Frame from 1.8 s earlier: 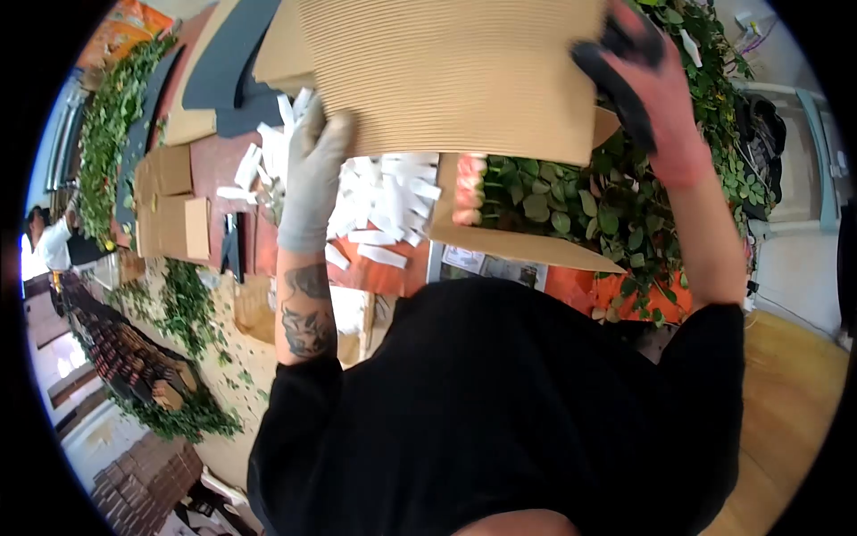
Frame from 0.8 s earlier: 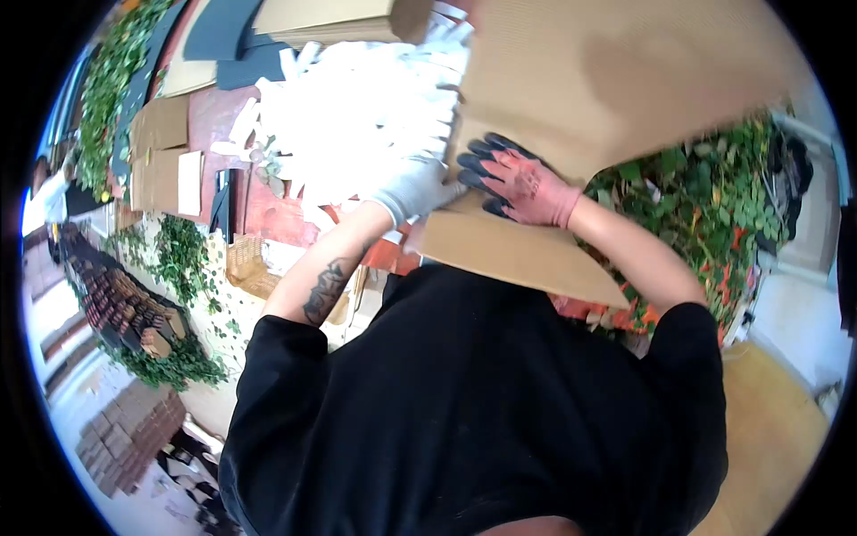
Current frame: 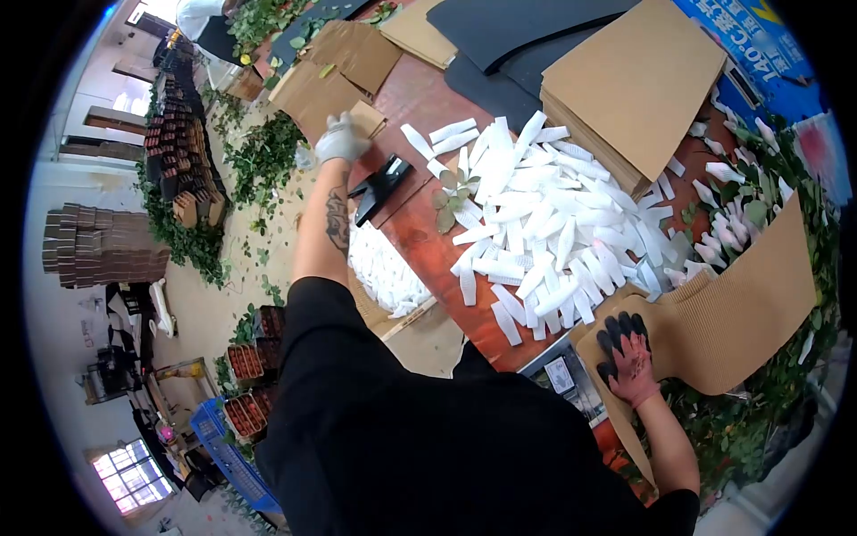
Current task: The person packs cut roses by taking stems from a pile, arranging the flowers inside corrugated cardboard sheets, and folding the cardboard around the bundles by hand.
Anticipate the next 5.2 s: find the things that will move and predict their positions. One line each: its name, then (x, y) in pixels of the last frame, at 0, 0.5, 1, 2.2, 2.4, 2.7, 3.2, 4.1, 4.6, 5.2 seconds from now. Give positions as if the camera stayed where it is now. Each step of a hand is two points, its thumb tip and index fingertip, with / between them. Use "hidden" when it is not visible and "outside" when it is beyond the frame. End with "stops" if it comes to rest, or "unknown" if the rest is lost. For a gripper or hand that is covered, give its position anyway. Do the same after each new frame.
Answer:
large corrugated cardboard sheet: (716, 315) (708, 319) (696, 319) (682, 313) (681, 316) (679, 321) (680, 322) (686, 319) (691, 318) (709, 336)
small cardboard strip: (364, 123) (384, 137) (351, 95) (655, 378) (647, 371) (628, 351) (621, 342) stops
left hand: (368, 138)/(344, 111) (371, 136)/(346, 110) (364, 108)/(363, 101) (603, 343)/(587, 331) (596, 342)/(579, 330) (595, 343)/(579, 329) (595, 336)/(582, 329) (591, 333)/(577, 327) (593, 335)/(578, 329) (726, 375)/(731, 336)
right hand: (606, 377)/(611, 347) (604, 378)/(614, 348) (600, 365)/(621, 332) (662, 389)/(667, 360) (656, 380)/(657, 349) (643, 354)/(642, 358) (638, 348)/(633, 356) (605, 368)/(620, 346) (604, 373)/(619, 345) (608, 374)/(619, 343)

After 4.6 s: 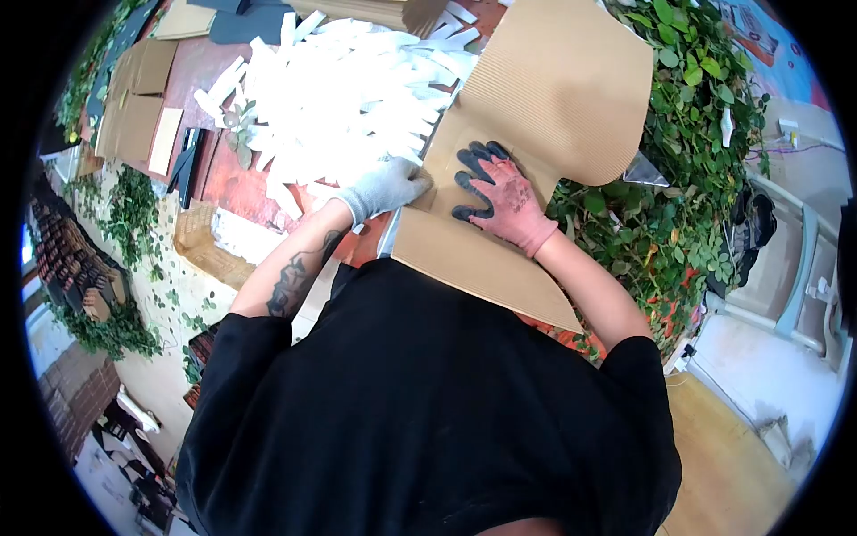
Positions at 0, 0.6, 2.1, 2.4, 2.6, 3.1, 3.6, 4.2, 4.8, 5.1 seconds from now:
large corrugated cardboard sheet: (542, 118) (551, 120) (548, 134) (552, 140) (575, 163) (567, 156) (525, 137) (539, 125) stops
left hand: (427, 182)/(414, 185) (606, 146)/(594, 107) (386, 170)/(400, 157) (381, 164)/(385, 130) (387, 164)/(393, 128) (400, 149)/(404, 123) (433, 179)/(416, 179) (416, 135)/(414, 131) (543, 117)/(549, 101) (564, 117)/(578, 84)
right hand: (470, 219)/(470, 181) (470, 216)/(465, 178) (469, 213)/(467, 182) (465, 206)/(466, 187) (484, 233)/(480, 194) (490, 247)/(484, 196) (483, 235)/(473, 202) (592, 192)/(600, 151) (651, 90)/(658, 64) (651, 91)/(654, 68)

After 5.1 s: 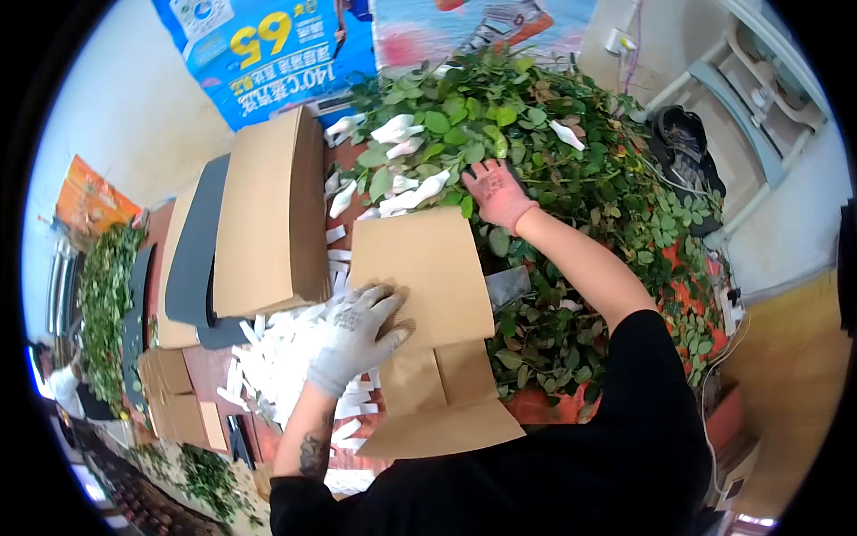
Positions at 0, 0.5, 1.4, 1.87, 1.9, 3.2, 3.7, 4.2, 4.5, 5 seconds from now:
bunch of pink roses: hidden (420, 101) (413, 99) (410, 50) (415, 37) (423, 159) (367, 163) (394, 160) (448, 158) (697, 20)
left hand: (401, 324)/(396, 293) (403, 334)/(398, 313) (402, 333)/(397, 313) (402, 334)/(394, 311) (403, 334)/(395, 311) (364, 165)/(371, 154) (297, 168)/(301, 148) (333, 175)/(333, 152) (386, 186)/(381, 160) (382, 151)/(369, 141)
right hand: (482, 197)/(469, 176) (475, 192)/(466, 168) (424, 78)/(426, 76) (458, 33)/(450, 26) (466, 27)/(457, 18) (579, 24)/(543, 18) unknown

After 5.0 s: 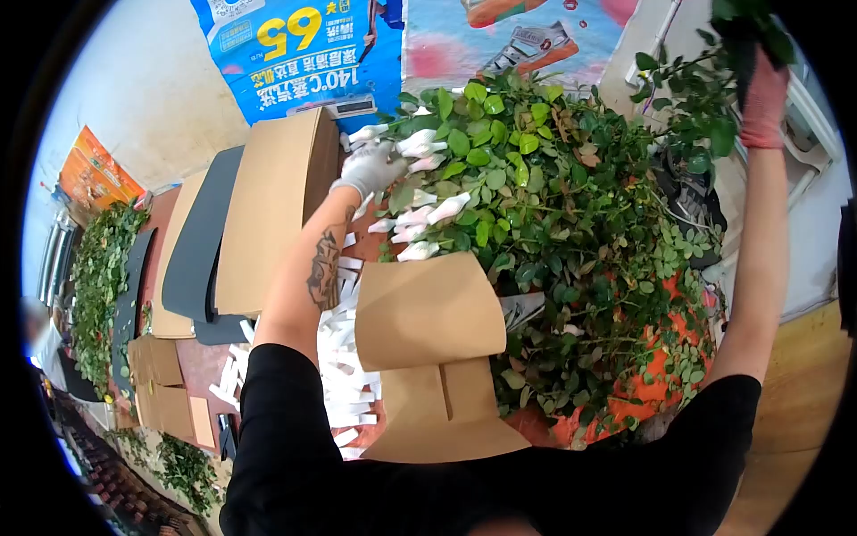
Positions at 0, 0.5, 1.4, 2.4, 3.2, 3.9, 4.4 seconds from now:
bunch of pink roses: (723, 67) (694, 65) (564, 108) hidden (817, 189) (792, 232) (789, 234)
left hand: (405, 164)/(391, 151) (448, 141)/(437, 109) (429, 114)/(438, 121) (610, 171)/(605, 118) (558, 284)/(584, 277) (479, 210)/(485, 211) (455, 158)/(444, 171)
right hand: (746, 39)/(746, 23) (677, 33)/(676, 8) (547, 125)/(540, 96) unknown

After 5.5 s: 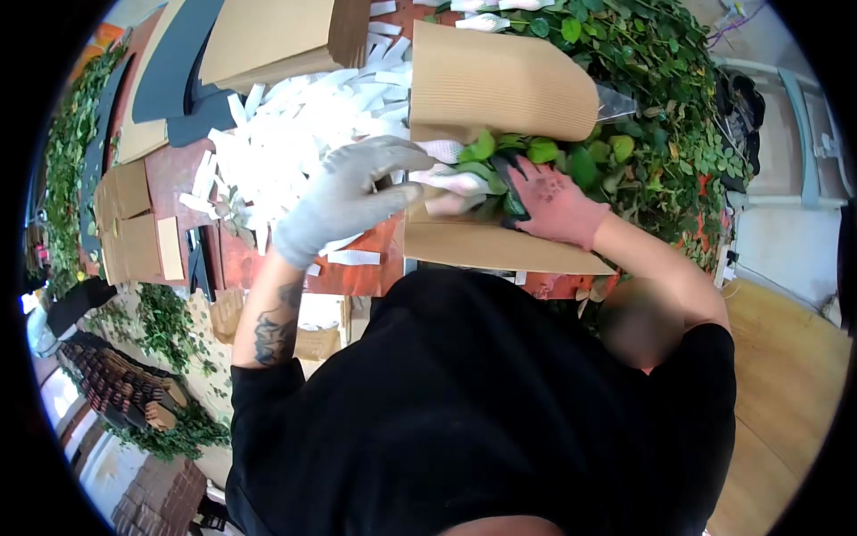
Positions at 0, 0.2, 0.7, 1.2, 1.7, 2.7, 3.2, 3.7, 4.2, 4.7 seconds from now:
bunch of pink roses: (549, 174) (548, 177) (544, 169) (567, 180) (599, 183) (541, 168) stops
white foam net sleeve: (453, 204) (452, 207) (461, 201) hidden hidden (444, 204) (435, 209) (383, 193) hidden hidden
left hand: (413, 191)/(421, 164) (436, 189)/(444, 160) (439, 195)/(440, 168) (463, 200)/(477, 173) (455, 207)/(459, 185) (429, 211)/(431, 197) (391, 196)/(390, 193) (370, 196)/(368, 190) (453, 223)/(456, 219) (436, 190)/(445, 179)
right hand: (519, 217)/(514, 159) (541, 222)/(525, 173) (507, 194)/(495, 170) (548, 201)/(541, 185) (601, 202)/(598, 174) (499, 219)/(489, 194) (489, 216)/(476, 203) (490, 219)/(471, 194) (485, 181)/(480, 161) (481, 196)/(470, 180)

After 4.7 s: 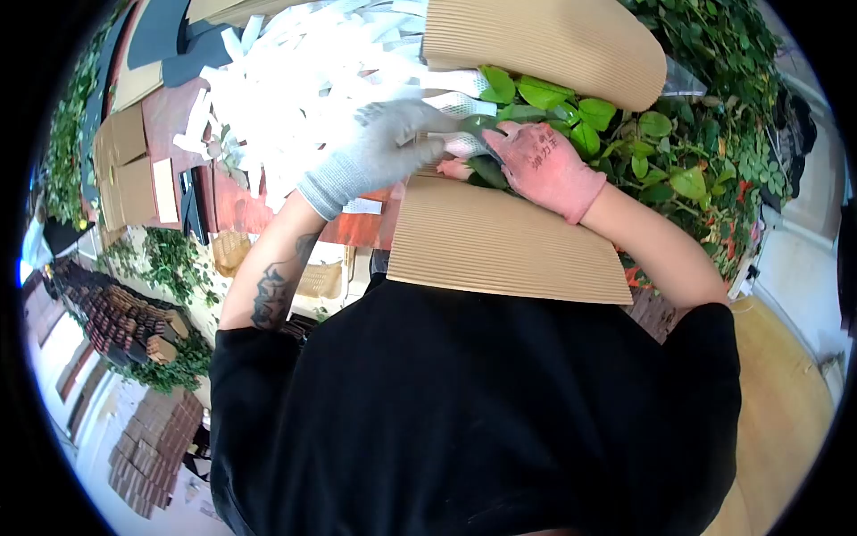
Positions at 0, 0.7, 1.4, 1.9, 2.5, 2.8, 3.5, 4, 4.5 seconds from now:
bunch of pink roses: (576, 141) (576, 149) (581, 143) (585, 155) (592, 152) (601, 150) (595, 155) (700, 190) (700, 190)
white foam net sleeve: (459, 145) (430, 138) hidden hidden hidden hidden hidden hidden hidden
white foam net sleeve: (458, 82) (458, 82) (458, 82) (458, 82) (458, 82) (458, 82) (419, 73) hidden hidden
left hand: (447, 145)/(460, 131) (415, 138)/(447, 122) (451, 129)/(460, 108) (423, 121)/(424, 114) (471, 176)/(488, 163) (475, 163)/(488, 142) (394, 86)/(401, 70) (482, 145)/(493, 105) (488, 159)/(494, 114)
right hand: (503, 155)/(493, 134) (505, 155)/(502, 145) (515, 135)/(502, 118) (517, 132)/(502, 115) (525, 136)/(509, 119) (527, 130)/(519, 116) (526, 121)/(519, 107) (602, 118)/(584, 65) unknown

